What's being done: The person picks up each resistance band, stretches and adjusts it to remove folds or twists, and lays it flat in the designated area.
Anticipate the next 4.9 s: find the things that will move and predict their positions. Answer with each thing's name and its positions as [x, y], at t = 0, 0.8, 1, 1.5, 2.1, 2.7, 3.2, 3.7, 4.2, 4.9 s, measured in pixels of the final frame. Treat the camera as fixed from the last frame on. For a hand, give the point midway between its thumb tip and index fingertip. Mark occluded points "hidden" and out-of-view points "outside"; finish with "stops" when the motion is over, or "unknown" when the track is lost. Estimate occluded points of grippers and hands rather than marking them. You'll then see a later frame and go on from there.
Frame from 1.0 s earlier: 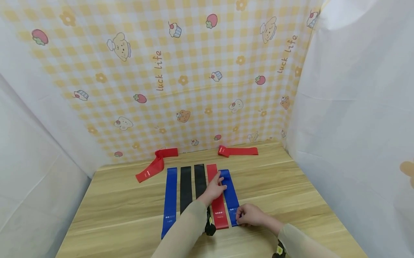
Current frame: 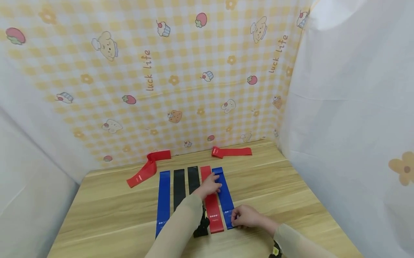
blue resistance band: [224, 198] [224, 193] [224, 191] [224, 189] [222, 196] [193, 182] stops
left hand: [218, 181] [216, 181] [216, 180] [213, 176] [202, 179] [163, 186] [139, 196] [125, 193] [126, 188] [133, 188]
right hand: [231, 226] [231, 226] [231, 226] [231, 226] [231, 228] [206, 202] [185, 187] [172, 175] [157, 183] [154, 187]

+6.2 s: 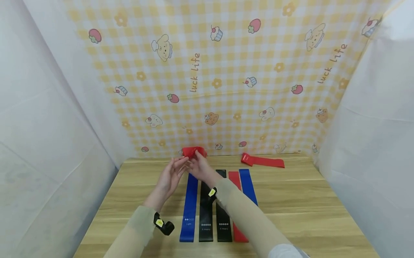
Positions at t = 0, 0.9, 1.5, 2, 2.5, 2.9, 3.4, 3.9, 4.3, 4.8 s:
red resistance band: [193, 151] [215, 156] [219, 181] [217, 199] [215, 213] [211, 214] [213, 206] [220, 205] [220, 203] [221, 202]
left hand: [176, 158] [186, 170] [179, 195] [171, 209] [172, 216] [169, 214] [171, 206] [181, 211] [187, 217] [188, 224]
right hand: [188, 152] [221, 142] [240, 162] [241, 179] [235, 192] [233, 194] [241, 195] [245, 187] [245, 181] [245, 179]

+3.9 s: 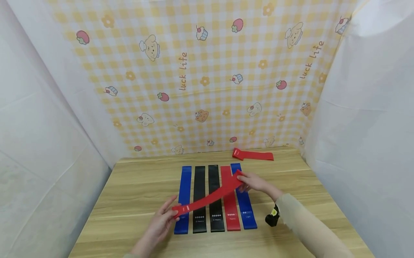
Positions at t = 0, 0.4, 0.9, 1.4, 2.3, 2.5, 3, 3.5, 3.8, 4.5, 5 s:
red resistance band: [211, 198] [212, 196] [212, 195] [212, 195] [219, 193] [222, 192] [227, 191] [235, 190] [240, 191] [248, 189] [253, 188]
left hand: [174, 205] [180, 210] [181, 217] [182, 217] [191, 219] [196, 220] [207, 221] [223, 224] [232, 227] [253, 225] [262, 225]
right hand: [235, 180] [235, 174] [235, 172] [238, 175] [241, 168] [242, 165] [244, 159] [246, 157] [246, 157] [248, 154] [250, 155]

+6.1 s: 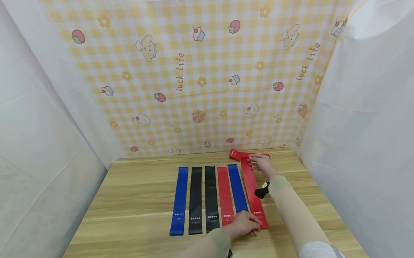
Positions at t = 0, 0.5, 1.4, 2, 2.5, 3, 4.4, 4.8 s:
red resistance band: [251, 189] [252, 189] [253, 190] [252, 186] [252, 186] [254, 181] stops
right hand: [248, 157] [248, 157] [247, 160] [245, 163] [246, 163] [246, 164] [263, 160] [262, 160]

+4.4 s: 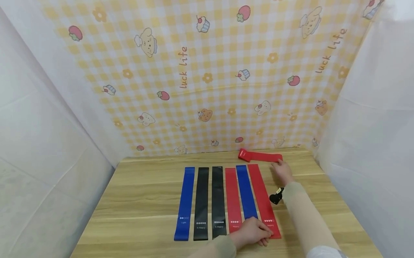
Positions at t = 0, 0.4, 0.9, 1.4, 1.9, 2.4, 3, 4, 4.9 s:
red resistance band: [259, 156] [260, 157] [257, 156] [250, 156] [244, 158] [231, 162] [230, 166] [225, 164] [222, 190]
left hand: [272, 238] [272, 238] [272, 238] [267, 227] [230, 182] [224, 176] [223, 175] [216, 168] [201, 203]
right hand: [275, 162] [274, 162] [271, 160] [257, 150] [243, 162] [229, 176] [233, 178] [235, 152] [246, 168]

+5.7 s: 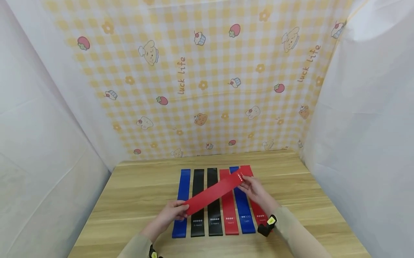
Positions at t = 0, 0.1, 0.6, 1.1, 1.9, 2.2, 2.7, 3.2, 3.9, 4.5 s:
red resistance band: [214, 193] [214, 193] [213, 195] [214, 198] [218, 198] [219, 196] [218, 193] [226, 193] [240, 190] [251, 190]
left hand: [187, 208] [186, 208] [182, 202] [182, 202] [182, 197] [183, 191] [184, 185] [192, 178] [211, 169] [225, 165]
right hand: [240, 176] [241, 177] [241, 180] [241, 184] [245, 192] [245, 193] [246, 196] [253, 202] [266, 208] [274, 212]

